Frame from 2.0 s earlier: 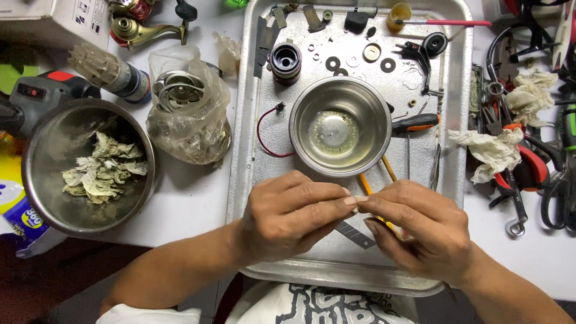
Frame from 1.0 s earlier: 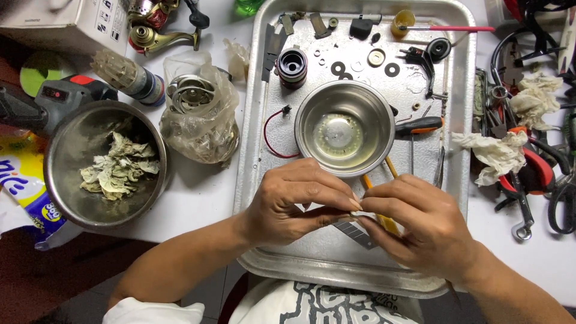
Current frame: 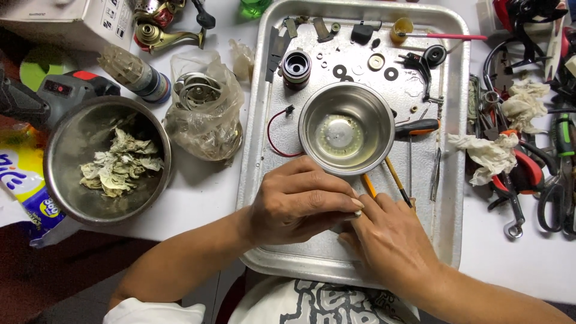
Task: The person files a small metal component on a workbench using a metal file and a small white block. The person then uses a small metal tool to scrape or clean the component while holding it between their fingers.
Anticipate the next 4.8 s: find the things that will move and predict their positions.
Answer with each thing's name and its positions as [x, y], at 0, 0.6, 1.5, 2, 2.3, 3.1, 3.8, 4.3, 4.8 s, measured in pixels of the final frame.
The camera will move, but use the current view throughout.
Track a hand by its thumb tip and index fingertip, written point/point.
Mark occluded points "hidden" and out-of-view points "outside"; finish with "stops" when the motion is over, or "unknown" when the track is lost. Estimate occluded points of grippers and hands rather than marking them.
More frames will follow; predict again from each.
small metal component with white tip: [358, 213] [358, 207] [356, 201] [356, 207] [344, 193] [367, 215] [368, 254] [360, 220] [366, 230]
flat grey snap-off blade: hidden [346, 237] [379, 195] [371, 202] hidden hidden [367, 237] [366, 246] [353, 239]
left hand: [350, 215]/[358, 204] [352, 207]/[357, 201] [354, 210]/[355, 199] [352, 215]/[355, 204] [345, 202]/[342, 189] [366, 234]/[370, 224] [361, 257]/[363, 246] [357, 229]/[359, 214] [352, 230]/[363, 219]
right hand: [342, 236]/[354, 215] [345, 238]/[350, 238] [392, 197]/[383, 197] [386, 205]/[378, 203] [388, 201]/[391, 192] [377, 218]/[377, 210] [389, 245]/[384, 241] [388, 244]/[389, 240] [373, 236]/[380, 239]

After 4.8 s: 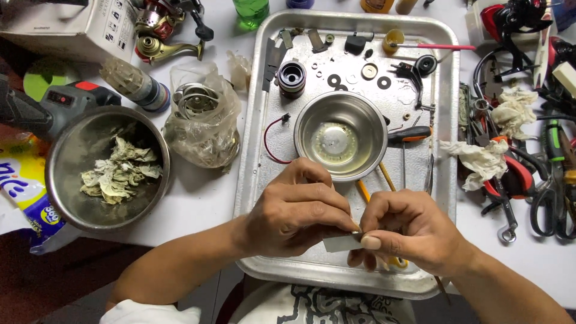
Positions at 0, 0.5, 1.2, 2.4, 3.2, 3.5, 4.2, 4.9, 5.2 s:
small metal component with white tip: [356, 234] [355, 235] [354, 236] [353, 231] [353, 227] [353, 223] stops
left hand: [342, 234]/[354, 224] [340, 235]/[355, 226] [337, 237]/[354, 226] [345, 233]/[354, 222] [344, 232]/[352, 221] [344, 219]/[352, 217] stops
right hand: [364, 240]/[371, 243] [364, 247]/[370, 248] [362, 246]/[371, 246] [362, 242]/[369, 242] [357, 235]/[364, 238] [363, 237]/[367, 236] [362, 231]/[369, 233] stops

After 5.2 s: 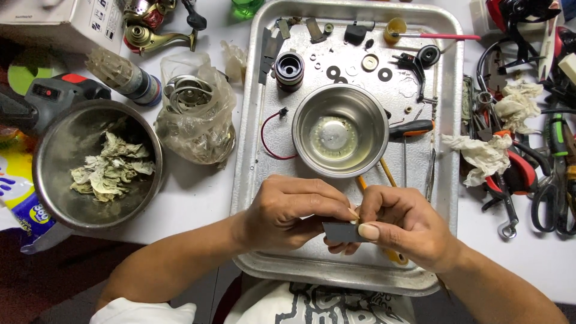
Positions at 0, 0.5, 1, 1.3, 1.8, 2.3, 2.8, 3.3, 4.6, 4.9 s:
small metal component with white tip: [353, 221] [353, 222] [351, 217] [352, 217] [353, 217] [354, 218] [354, 216] [355, 216] [356, 215] [337, 182]
left hand: [345, 220]/[353, 214] [345, 223]/[352, 215] [344, 221]/[350, 211] [342, 220]/[351, 209] [346, 220]/[354, 212] [348, 221]/[354, 212] [344, 221]/[352, 208] [344, 221]/[352, 208] [345, 217]/[353, 210] [333, 192]/[334, 181]
right hand: [362, 228]/[367, 232] [360, 229]/[367, 235] [364, 230]/[366, 229] [365, 228]/[368, 229] [368, 224]/[367, 227] [367, 228]/[369, 229] [366, 224]/[366, 227] [366, 224]/[368, 227] [368, 223]/[367, 225] [372, 239]/[368, 231]

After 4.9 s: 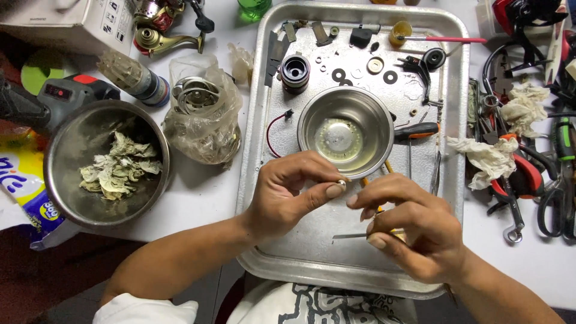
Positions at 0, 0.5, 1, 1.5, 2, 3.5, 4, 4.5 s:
small metal component with white tip: [342, 183] [343, 179] [342, 188] [346, 192] [354, 216] [355, 223] [357, 225] [353, 217]
flat grey snap-off blade: [352, 236] [340, 231] [346, 241] [353, 236] [355, 228] [348, 234] stops
left hand: [338, 193]/[339, 182] [333, 186]/[337, 178] [337, 198]/[341, 185] [343, 201]/[347, 188] [345, 211]/[355, 207] [340, 219]/[356, 214] [342, 220]/[356, 215] [343, 216]/[353, 208]
right hand: [376, 239]/[373, 231] [361, 236]/[370, 228] [367, 242]/[371, 235] [374, 237]/[379, 233] [378, 228]/[382, 232] [370, 232]/[374, 238] stops

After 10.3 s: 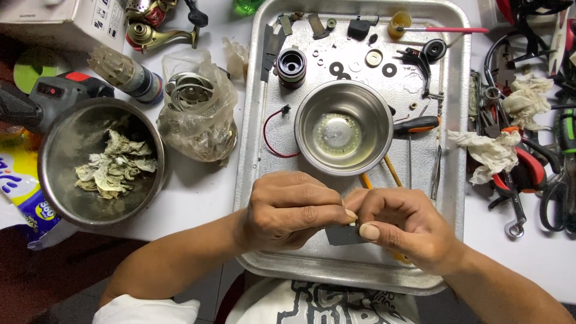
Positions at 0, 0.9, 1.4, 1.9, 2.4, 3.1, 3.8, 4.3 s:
small metal component with white tip: [353, 224] [355, 223] [349, 196] [340, 174] [341, 176] [343, 189] [357, 217] [357, 225]
flat grey snap-off blade: [344, 235] [350, 235] [368, 213] [356, 211] [344, 211] [351, 225] [351, 230] [347, 237]
left hand: [339, 217]/[350, 214] [347, 222]/[354, 210] [344, 200]/[348, 187] [336, 176]/[337, 165] [342, 180]/[342, 169] [344, 190]/[349, 180] [344, 217]/[359, 207] [338, 220]/[360, 215]
right hand: [363, 230]/[363, 236] [367, 228]/[364, 231] [388, 212]/[382, 215] [378, 215]/[373, 215] [360, 222]/[366, 212] [372, 230]/[379, 224] [374, 229]/[374, 235] [366, 230]/[372, 238]

